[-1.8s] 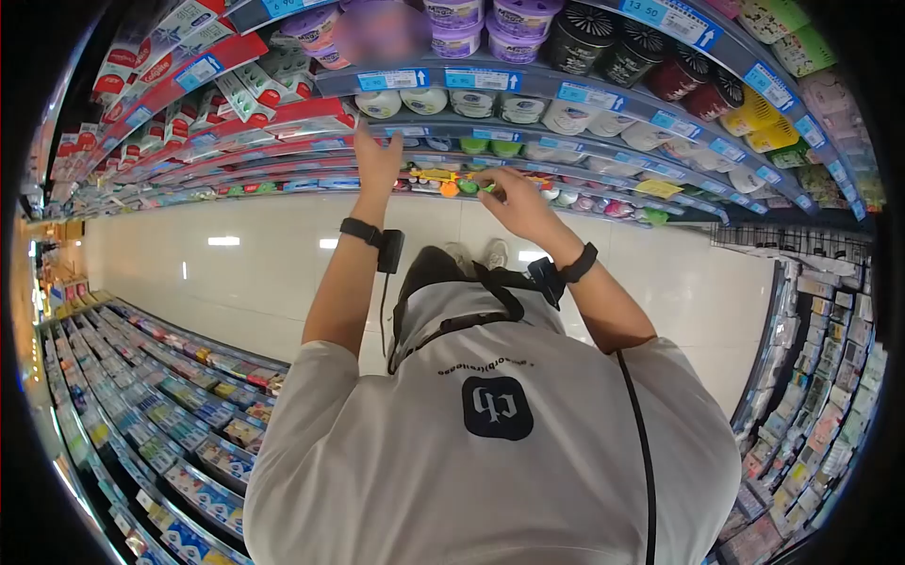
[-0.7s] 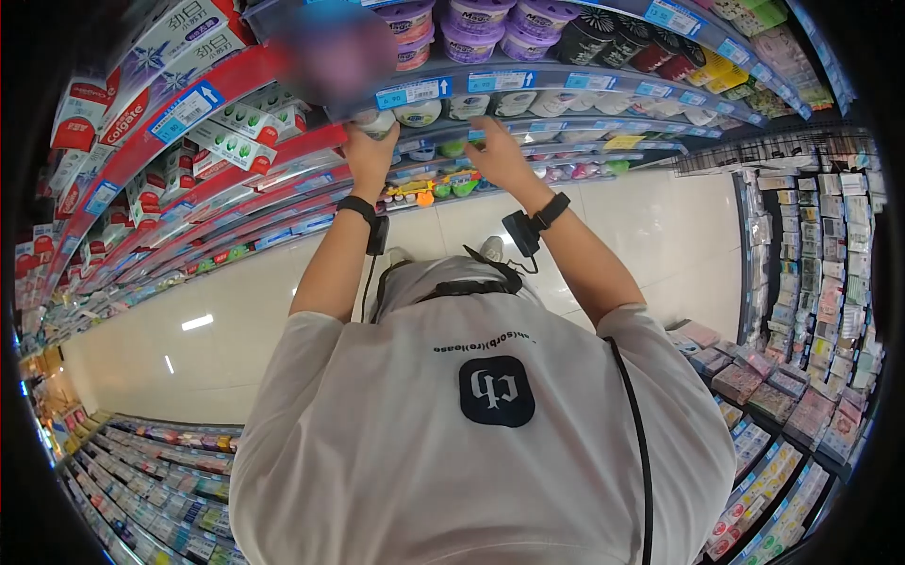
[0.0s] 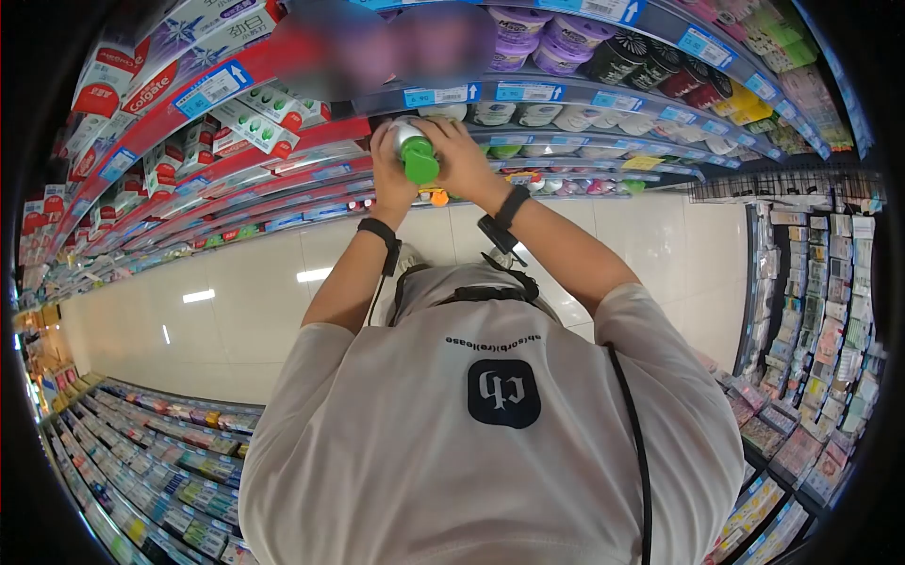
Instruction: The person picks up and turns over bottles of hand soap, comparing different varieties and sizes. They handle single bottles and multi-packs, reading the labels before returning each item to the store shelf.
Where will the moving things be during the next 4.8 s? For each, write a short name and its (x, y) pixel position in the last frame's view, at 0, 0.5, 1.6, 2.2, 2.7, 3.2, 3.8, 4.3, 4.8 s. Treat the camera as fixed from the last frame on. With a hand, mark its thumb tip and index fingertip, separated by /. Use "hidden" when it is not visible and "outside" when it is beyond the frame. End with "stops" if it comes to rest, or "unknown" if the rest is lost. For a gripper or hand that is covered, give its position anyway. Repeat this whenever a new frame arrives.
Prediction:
white soap bottle with green pump: (410, 145) (448, 190) (409, 206) (402, 204) (416, 185) (444, 192) (455, 188) (454, 185) (456, 199)
left hand: (426, 155)/(396, 126) (467, 220)/(446, 172) (389, 199)/(399, 190) (374, 196)/(401, 190) (435, 189)/(410, 172) (406, 187)/(424, 180) (442, 192)/(436, 179) (465, 226)/(432, 166) (461, 224)/(438, 173)
right hand: (422, 167)/(417, 124) (463, 204)/(464, 168) (435, 124)/(451, 117) (437, 157)/(451, 131) (423, 230)/(432, 171) (456, 195)/(446, 169) (463, 192)/(459, 164) (467, 192)/(466, 157) (477, 190)/(455, 163)

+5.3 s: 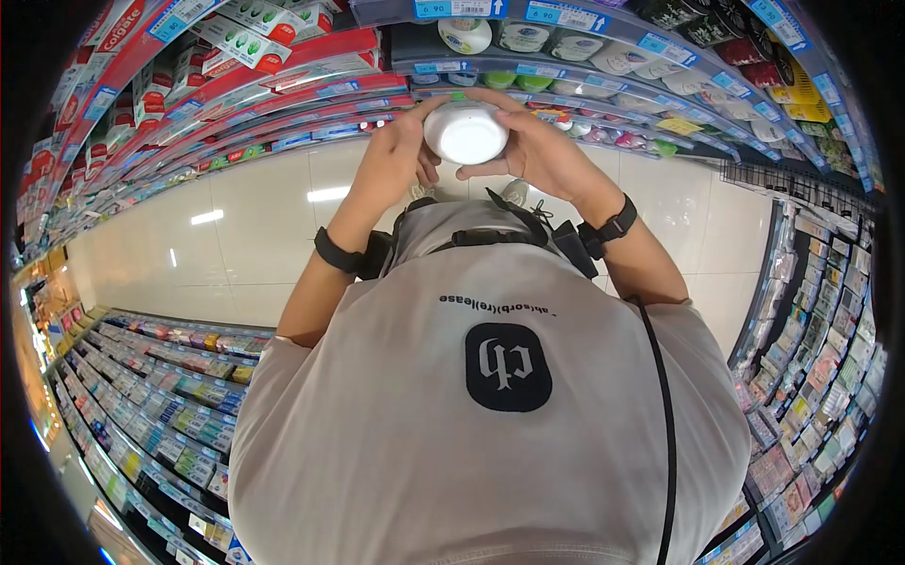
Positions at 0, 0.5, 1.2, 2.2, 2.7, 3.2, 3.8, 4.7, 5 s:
white soap bottle with green pump: (465, 130) (469, 130) (455, 125) (457, 132) (459, 133) (426, 139) (400, 136) (432, 125) (433, 128)
white soap bottle with green pump: (465, 35) (465, 35) (465, 35) (465, 35) (465, 35) (464, 35) (449, 60) (509, 129) (512, 124)
left hand: (431, 119)/(448, 106) (420, 101)/(447, 124) (450, 119)/(447, 94) (453, 125)/(451, 99) (468, 155)/(454, 109) (438, 161)/(421, 124) (417, 151)/(393, 110) (442, 129)/(431, 100) (440, 128)/(429, 103)
right hand: (501, 107)/(464, 93) (503, 105)/(469, 101) (475, 132)/(468, 82) (459, 167)/(455, 93) (453, 136)/(467, 111) (466, 55)/(493, 16) (464, 78)/(460, 43) (508, 133)/(512, 93) (521, 119)/(510, 91)

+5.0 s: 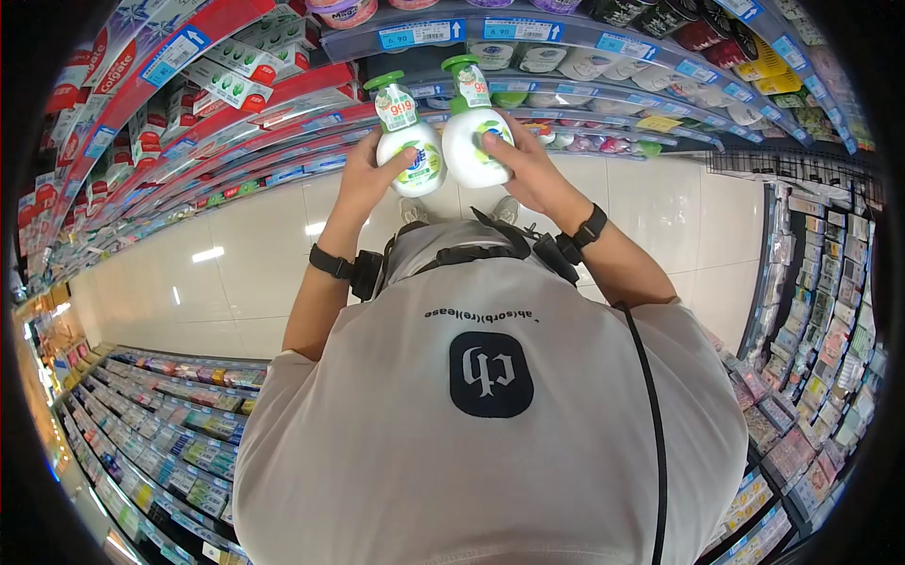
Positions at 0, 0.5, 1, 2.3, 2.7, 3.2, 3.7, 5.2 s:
white soap bottle with green pump: (409, 153) (410, 154) (411, 158) (423, 158) (414, 159) (417, 157) (423, 157) (426, 105)
white soap bottle with green pump: (477, 140) (479, 138) (485, 150) (486, 152) (498, 145) (494, 146) (484, 140) (486, 143)
left hand: (414, 151)/(403, 129) (416, 152)/(407, 130) (416, 152)/(397, 122) (427, 143)/(419, 130) (415, 141)/(407, 127) (422, 141)/(414, 127) (432, 142)/(419, 125) (440, 127)/(421, 91)
right hand: (486, 134)/(476, 110) (479, 137)/(484, 111) (471, 154)/(492, 97) (481, 139)/(481, 130) (510, 133)/(489, 121) (506, 132)/(491, 118) (501, 121)/(475, 120) (479, 163)/(493, 114)

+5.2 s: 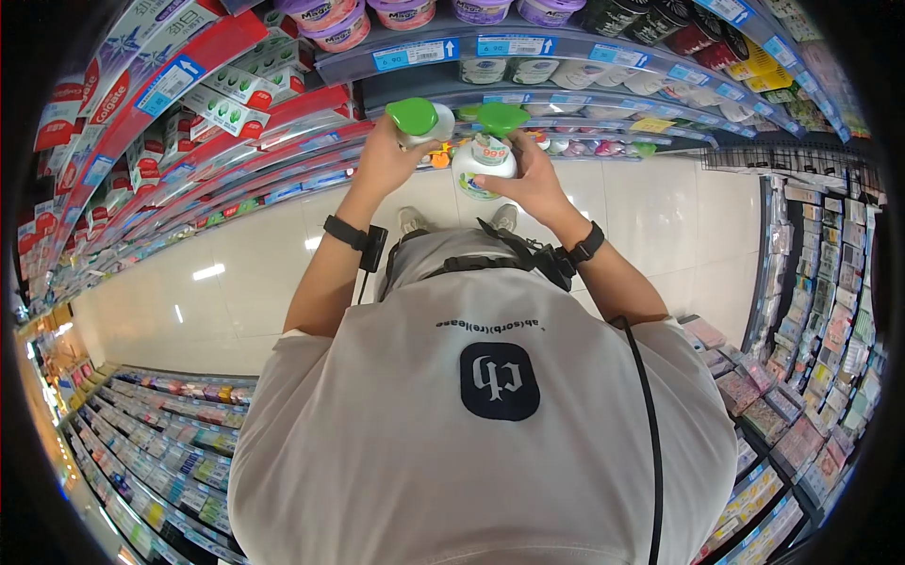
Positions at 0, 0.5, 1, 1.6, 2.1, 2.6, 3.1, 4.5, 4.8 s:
white soap bottle with green pump: (423, 126) (429, 119) (434, 72) stops
white soap bottle with green pump: (485, 164) (501, 172) (531, 177) (511, 162) (416, 142) (388, 111) (382, 102) (380, 88) (380, 88)
left hand: (438, 146)/(417, 110) (431, 135)/(422, 101) (445, 88)/(426, 63) (440, 97)/(407, 68) (410, 160)/(390, 121) (392, 138)/(372, 93) (405, 107)/(360, 89) (478, 114)/(474, 96) (467, 94)/(448, 86)
right hand: (478, 182)/(490, 131) (493, 192)/(503, 143) (522, 196)/(538, 152) (504, 181)/(516, 134) (416, 162)/(412, 118) (380, 126)/(389, 97) (419, 128)/(414, 102) (521, 127)/(523, 105) (551, 116)/(550, 91)

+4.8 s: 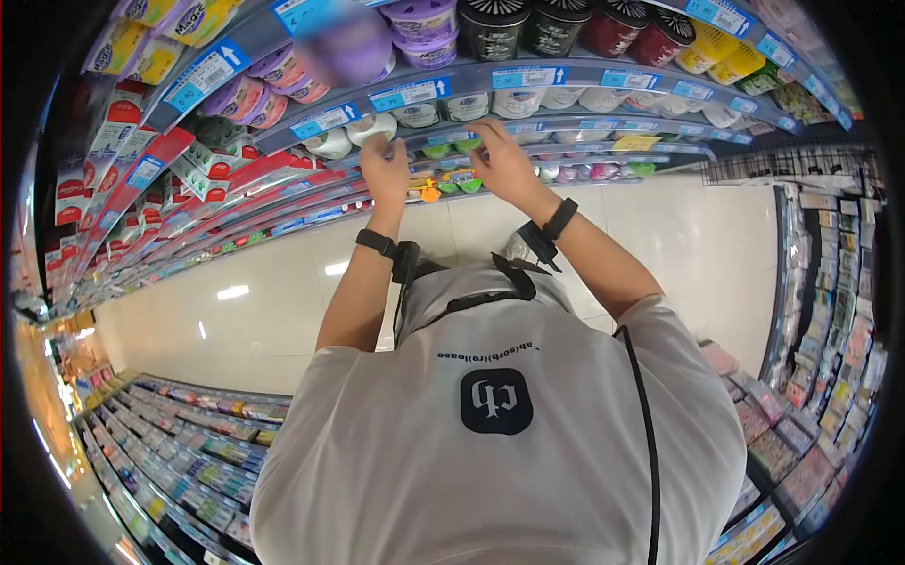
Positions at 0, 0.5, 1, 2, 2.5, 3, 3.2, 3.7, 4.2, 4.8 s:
left hand: (401, 141)/(384, 135) (414, 135)/(399, 121) (381, 153)/(363, 144) (376, 167)/(354, 155) (386, 164)/(378, 148) (416, 147)/(415, 150) (396, 140)/(413, 146) unknown
right hand: (473, 154)/(468, 128) (425, 131)/(429, 110) (419, 128)/(426, 101) (440, 165)/(432, 138) (456, 162)/(451, 134) (455, 147)/(449, 119) (463, 156)/(459, 127) (515, 126)/(466, 138) (527, 125)/(459, 141) (446, 154)/(445, 113)

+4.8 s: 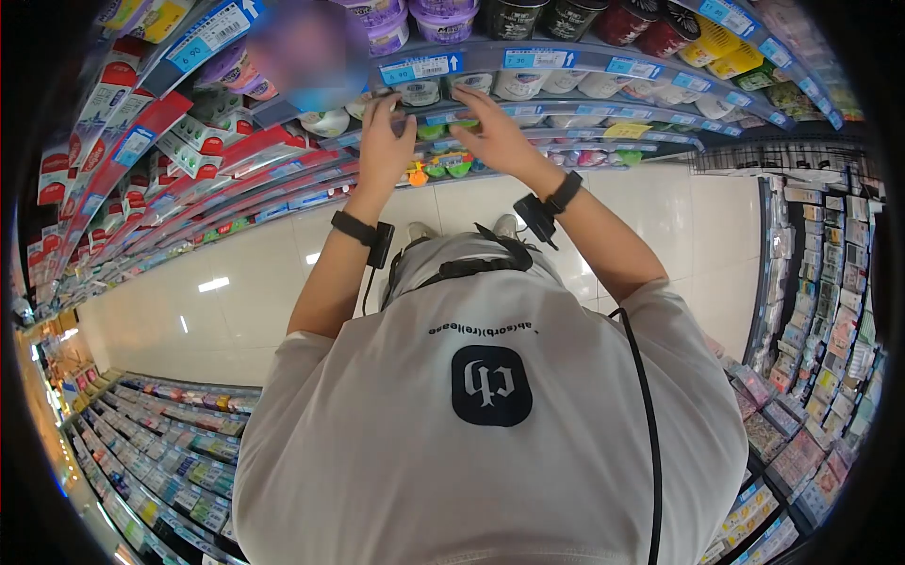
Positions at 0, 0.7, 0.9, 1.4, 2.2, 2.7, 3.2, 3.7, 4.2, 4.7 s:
clear green soap pump bottle: (419, 93) (414, 99) (424, 121) (441, 151) (447, 158) (463, 171) (455, 165) (483, 156) (451, 157) (452, 163)
left hand: (411, 116)/(397, 96) (415, 112)/(401, 84) (414, 138)/(415, 100) (430, 173)/(413, 116) (428, 150)/(432, 139) (475, 172)/(428, 117) (458, 161)/(431, 136) (451, 160)/(426, 121) (449, 156)/(422, 123) (449, 171)/(427, 125)
right hand: (453, 131)/(454, 90) (433, 116)/(431, 87) (440, 131)/(426, 93) (460, 173)/(445, 119) (457, 141)/(463, 115) (469, 152)/(442, 155) (484, 142)/(469, 135) (492, 140)/(465, 143) (468, 135)/(460, 123) (449, 161)/(452, 124)

